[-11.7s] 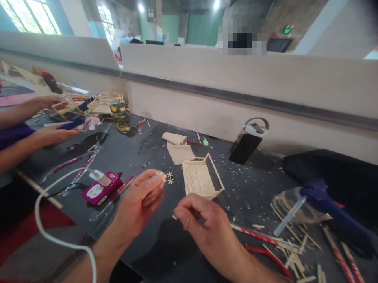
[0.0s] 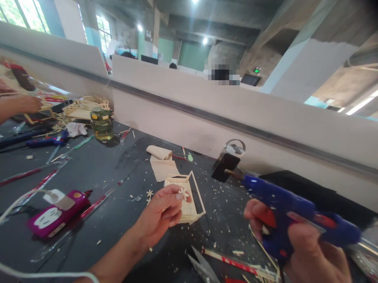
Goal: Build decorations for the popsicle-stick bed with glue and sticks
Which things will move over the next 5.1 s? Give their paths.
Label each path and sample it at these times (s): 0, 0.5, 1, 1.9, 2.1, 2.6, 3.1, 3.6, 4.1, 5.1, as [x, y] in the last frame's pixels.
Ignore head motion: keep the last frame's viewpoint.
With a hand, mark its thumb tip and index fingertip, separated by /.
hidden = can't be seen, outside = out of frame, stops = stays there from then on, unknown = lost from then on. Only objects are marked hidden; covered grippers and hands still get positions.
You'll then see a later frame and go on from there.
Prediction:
blue hot glue gun: [292, 211] [307, 265] [335, 266] [268, 204] [268, 203] [264, 203] [263, 203] [261, 203] [261, 203] [267, 202]
small wooden flower decoration: [184, 193] [187, 200] [197, 185] [206, 185] stops
left hand: [185, 197]/[185, 197] [190, 201]/[188, 200] [201, 193]/[198, 189] [206, 186]/[209, 186] [206, 187]/[209, 186] [205, 188]/[210, 188] [206, 188]/[210, 189] [206, 188]/[210, 188] stops
right hand: [293, 221]/[252, 213] [278, 251]/[257, 250] [292, 248]/[256, 243] [255, 212]/[242, 213] [255, 212]/[243, 217] [252, 210]/[243, 222] [250, 209]/[246, 224] [249, 209]/[245, 225] [249, 208]/[247, 227] [255, 208]/[244, 223]

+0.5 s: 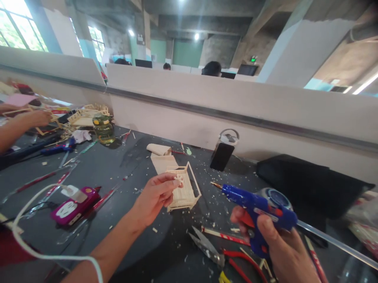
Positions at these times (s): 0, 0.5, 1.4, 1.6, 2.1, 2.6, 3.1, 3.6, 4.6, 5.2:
blue hot glue gun: [263, 211] [261, 199] [242, 182] stops
small wooden flower decoration: [179, 182] [187, 169] [198, 170] stops
left hand: [181, 182]/[180, 182] [190, 175]/[189, 172] [197, 171]/[200, 171] stops
right hand: [253, 211]/[240, 215] [256, 203]/[234, 207] [234, 184]/[228, 189] [234, 184]/[228, 191] [233, 183]/[230, 196] [233, 184]/[232, 198] [232, 184]/[232, 199] [232, 183]/[233, 200] [236, 182]/[230, 197] [234, 181]/[233, 199]

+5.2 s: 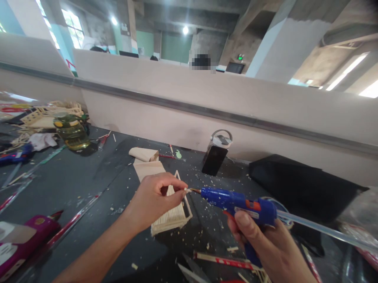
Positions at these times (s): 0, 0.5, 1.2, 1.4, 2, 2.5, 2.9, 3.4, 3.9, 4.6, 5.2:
blue hot glue gun: [242, 206] [242, 206] [244, 208] [293, 214] [285, 205] [294, 225] stops
small wooden flower decoration: [187, 190] [187, 190] [186, 189] [185, 186] [176, 206] [181, 238] [178, 252] [177, 242] [172, 225] [171, 224] [173, 222]
left hand: [185, 191]/[188, 191] [185, 190]/[188, 191] [185, 190]/[186, 191] [185, 188]/[185, 189] [179, 213]/[178, 206] [181, 241]/[180, 236] [174, 260]/[176, 254] [172, 256]/[173, 239] [162, 228]/[169, 214] [168, 228]/[171, 229] [168, 225]/[169, 229]
right hand: [234, 208]/[232, 228] [232, 207]/[232, 227] [234, 210]/[234, 230] [271, 218]/[259, 212] [276, 208]/[279, 200] [311, 270]/[297, 256] [187, 251]/[181, 247] [185, 244]/[180, 243] [182, 228]/[176, 228] stops

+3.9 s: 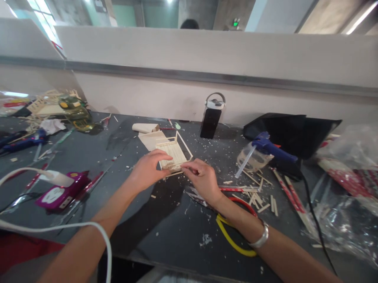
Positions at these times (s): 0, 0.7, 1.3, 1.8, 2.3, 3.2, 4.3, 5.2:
left hand: [169, 170]/[173, 160] [173, 170]/[176, 170] stops

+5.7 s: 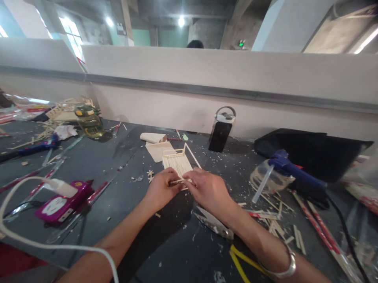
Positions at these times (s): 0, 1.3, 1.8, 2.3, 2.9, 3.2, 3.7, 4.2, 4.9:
right hand: [187, 180]/[184, 180] [191, 180]/[187, 181] [192, 181]/[186, 178] [198, 177]/[192, 181] [205, 163]/[208, 175] [207, 171]/[196, 173] [187, 182]/[188, 183] [187, 181]/[190, 184] [196, 174]/[193, 178]

